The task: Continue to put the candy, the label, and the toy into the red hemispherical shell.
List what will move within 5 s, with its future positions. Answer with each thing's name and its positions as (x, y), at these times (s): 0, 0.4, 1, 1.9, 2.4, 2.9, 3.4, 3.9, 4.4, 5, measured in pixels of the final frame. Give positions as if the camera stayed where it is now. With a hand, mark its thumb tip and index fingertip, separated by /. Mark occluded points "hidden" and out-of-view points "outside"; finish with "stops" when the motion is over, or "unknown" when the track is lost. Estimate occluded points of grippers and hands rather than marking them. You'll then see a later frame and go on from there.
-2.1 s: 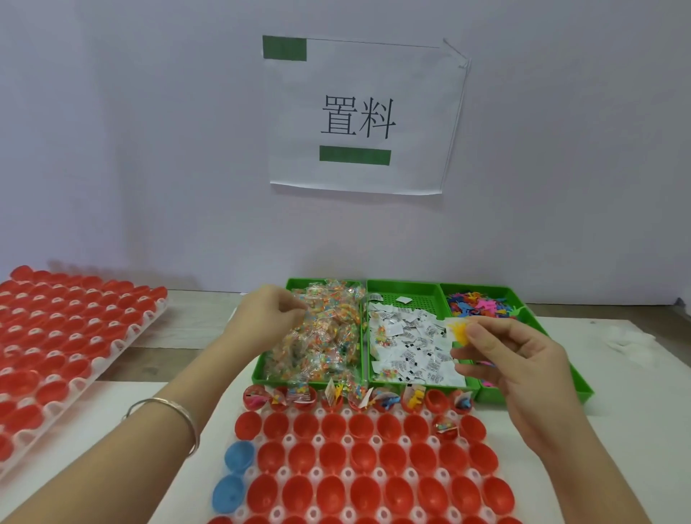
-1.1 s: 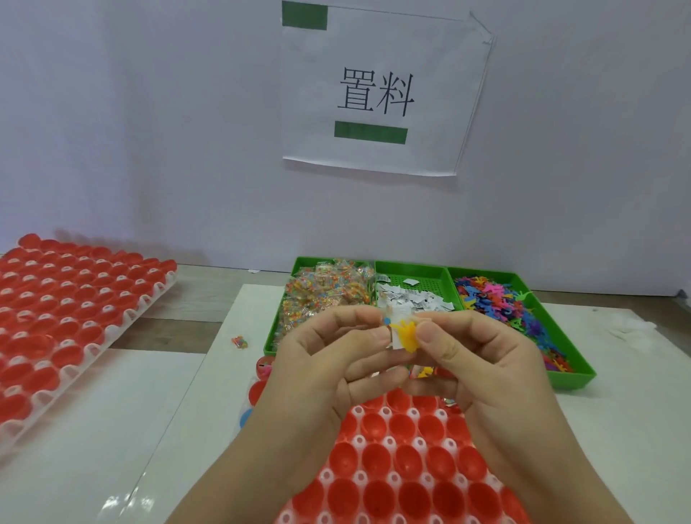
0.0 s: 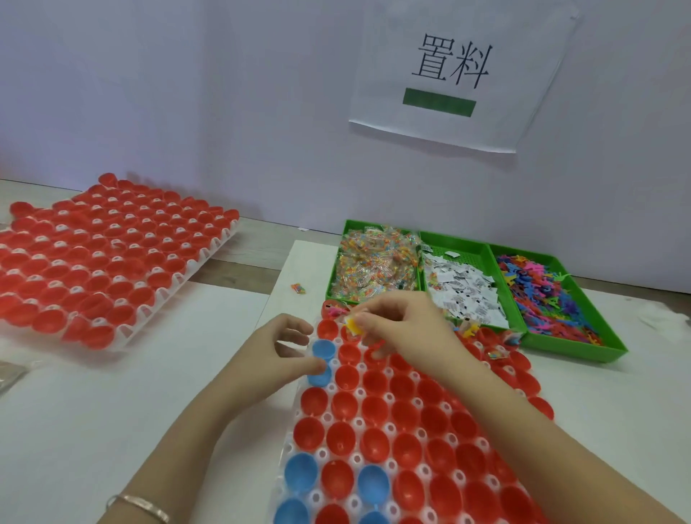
yellow plastic toy: (353, 324) (329, 344) (326, 346) stops
white paper label: hidden hidden hidden hidden hidden (479, 290) (581, 292) (646, 320) outside (623, 283)
left hand: (327, 364)/(314, 333) (326, 378)/(319, 338) (323, 378)/(318, 339) (304, 338)/(300, 324) (298, 335)/(299, 326) (293, 335)/(298, 323) (296, 305)/(306, 286) (544, 299)/(549, 296) (576, 310)/(559, 306) (592, 269)/(588, 277)
right hand: (354, 316)/(349, 318) (322, 331)/(319, 333) (317, 339)/(316, 331) (458, 315)/(457, 299) (469, 311)/(468, 296) (469, 290)/(484, 290) (575, 293)/(582, 302) (643, 323)/(631, 325) outside (626, 289)/(604, 289)

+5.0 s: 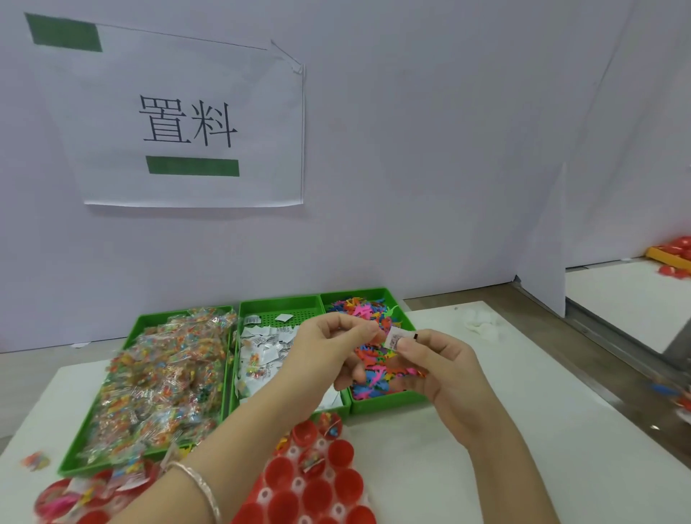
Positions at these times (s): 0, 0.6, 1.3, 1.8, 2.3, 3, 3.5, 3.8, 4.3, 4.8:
white paper label: (398, 338) (372, 352) (373, 339) (357, 343) (337, 347) (301, 355) (296, 356) (285, 353) (281, 360) hidden
red plastic toy: (377, 336) hidden hidden hidden hidden hidden hidden hidden hidden (269, 368)
clear candy packet: hidden hidden hidden (175, 341) (312, 361) (292, 361) (286, 355) (281, 363) (276, 367) (259, 370)
left hand: (376, 324)/(374, 335) (358, 343)/(382, 334) (197, 375)/(191, 348) (176, 327)/(182, 331) (304, 362)/(309, 356) (283, 351)/(292, 339) (276, 351)/(283, 338) (273, 357)/(280, 342) (267, 368)/(276, 345) (256, 385)/(259, 336)
right hand: (399, 348)/(387, 347) (372, 362)/(374, 334) (375, 353)/(369, 341) (358, 355)/(354, 350) (310, 366)/(312, 361) (296, 368)/(282, 354) (299, 364)/(297, 358) (290, 375)/(287, 363) (280, 387)/(281, 364) (263, 384)/(262, 380)

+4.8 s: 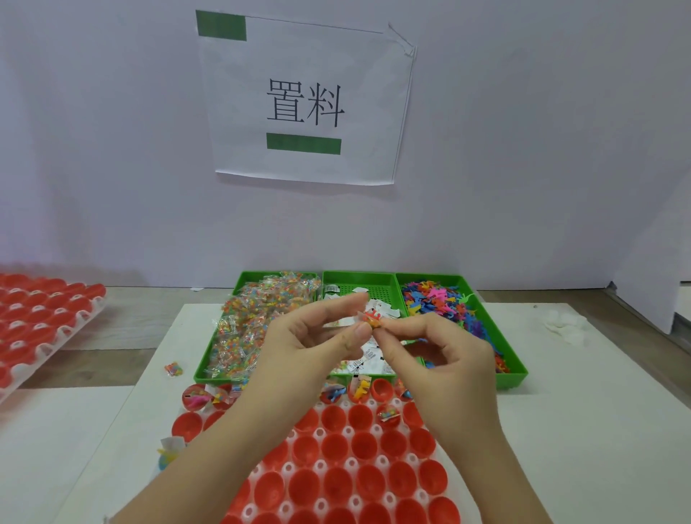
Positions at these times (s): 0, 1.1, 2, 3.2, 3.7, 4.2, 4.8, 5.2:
red plastic toy: (373, 321) (283, 402) (211, 449) (207, 451) (207, 451) (207, 451) hidden hidden
clear candy packet: (370, 319) (278, 401) hidden hidden hidden hidden hidden hidden
clear candy packet: hidden hidden hidden hidden hidden (332, 297) (487, 309) (508, 306)
left hand: (370, 329)/(370, 291) (275, 415)/(295, 389) (222, 478)/(159, 395) (208, 457)/(175, 403) (179, 472)/(185, 400) (156, 404)/(152, 382) (353, 335)/(361, 327) (354, 344)/(352, 341)
right hand: (371, 331)/(372, 328) (281, 410)/(269, 397) (202, 430)/(204, 428) (253, 358)/(246, 344) (264, 363)/(272, 333) (324, 302)/(320, 280) (471, 307)/(476, 292) (487, 299)/(493, 289)

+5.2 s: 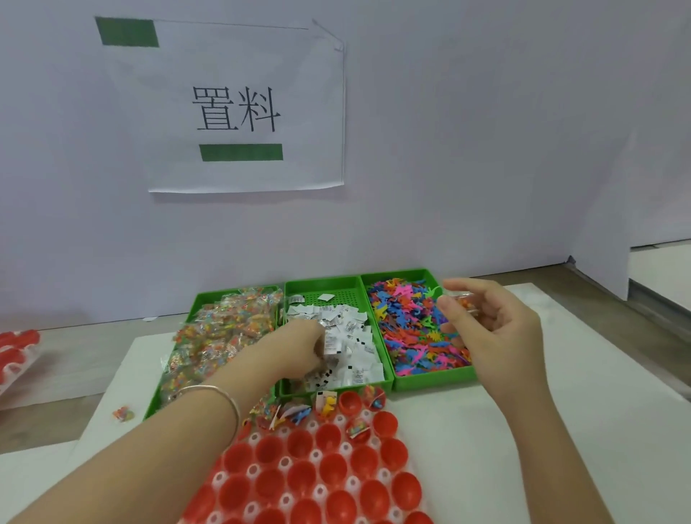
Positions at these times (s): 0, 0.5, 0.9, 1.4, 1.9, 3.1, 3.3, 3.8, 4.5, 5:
clear candy packet: (460, 303) (430, 308) (386, 323) (376, 327) hidden hidden hidden hidden hidden hidden
white printed label: hidden (302, 324) (317, 319) (338, 322) (353, 335) (503, 280) (499, 280) (423, 306) (406, 301) (394, 298)
green plastic toy: hidden hidden hidden hidden hidden hidden hidden (413, 314) (397, 302) (391, 300)
left hand: (320, 356)/(317, 354) (305, 323)/(307, 325) (304, 314)/(305, 314) (325, 325)/(328, 321) (344, 320)/(344, 319) (405, 349)/(394, 341) (395, 347)/(391, 346) (403, 311)/(416, 312) (385, 301)/(381, 295) (377, 300)/(383, 284)
right hand: (440, 297)/(442, 287) (413, 307)/(414, 290) (384, 318)/(377, 309) (371, 327)/(374, 321) (366, 325)/(350, 324) (506, 290)/(499, 282) (503, 290)/(494, 282) (422, 312)/(423, 305) (402, 306)/(397, 296) (407, 302)/(388, 287)

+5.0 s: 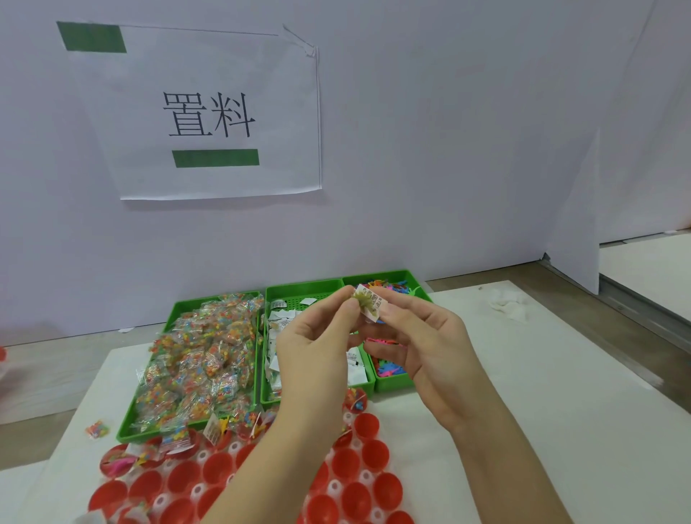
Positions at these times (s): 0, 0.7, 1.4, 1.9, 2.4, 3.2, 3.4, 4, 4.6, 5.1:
white printed label: (369, 300) (362, 308) (186, 480) (167, 504) (177, 506) (166, 503) stops
green plastic toy: (366, 303) (358, 311) (175, 494) (157, 517) (164, 517) (175, 517) stops
white paper label: hidden hidden hidden hidden hidden hidden hidden hidden (482, 364) (461, 339)
left hand: (354, 303)/(359, 287) (352, 318)/(349, 303) outside/(93, 468) outside/(87, 466) outside/(89, 467) outside/(83, 462) (128, 518)/(89, 466) (133, 388)/(125, 368) (374, 336)/(382, 322) (369, 339)/(384, 339)
right hand: (382, 303)/(363, 289) (362, 323)/(352, 310) (185, 489)/(175, 487) (168, 507)/(149, 505) outside/(151, 503) (217, 360)/(202, 361) (298, 328)/(288, 321) (301, 334)/(301, 336) (475, 336)/(477, 335) (465, 331)/(468, 329)

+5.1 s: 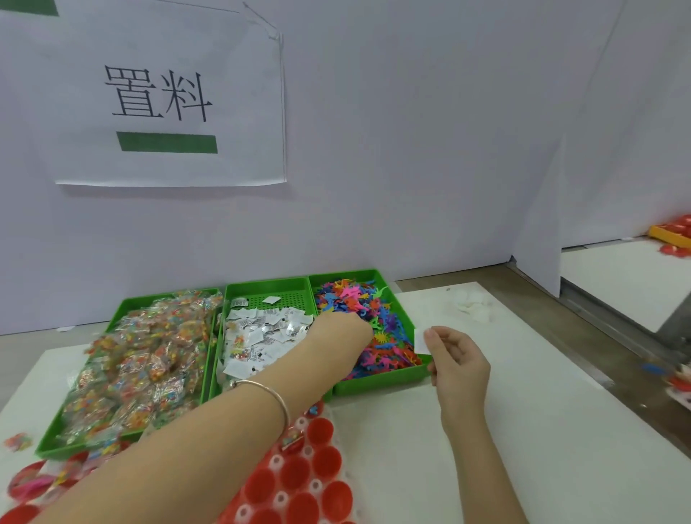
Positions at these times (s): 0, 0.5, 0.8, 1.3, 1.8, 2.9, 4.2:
white paper label: (423, 341) (363, 318) (161, 436) (102, 476) outside outside outside
pink plastic toy: hidden (324, 300) (166, 375) (72, 440) outside outside outside
left hand: (331, 340)/(346, 340) (323, 300)/(325, 292) (165, 394)/(179, 366) (73, 483)/(105, 424) outside outside outside
right hand: (428, 333)/(430, 332) (363, 306)/(367, 304) (149, 420)/(165, 407) (102, 447)/(117, 437) (163, 357)/(159, 354) outside outside

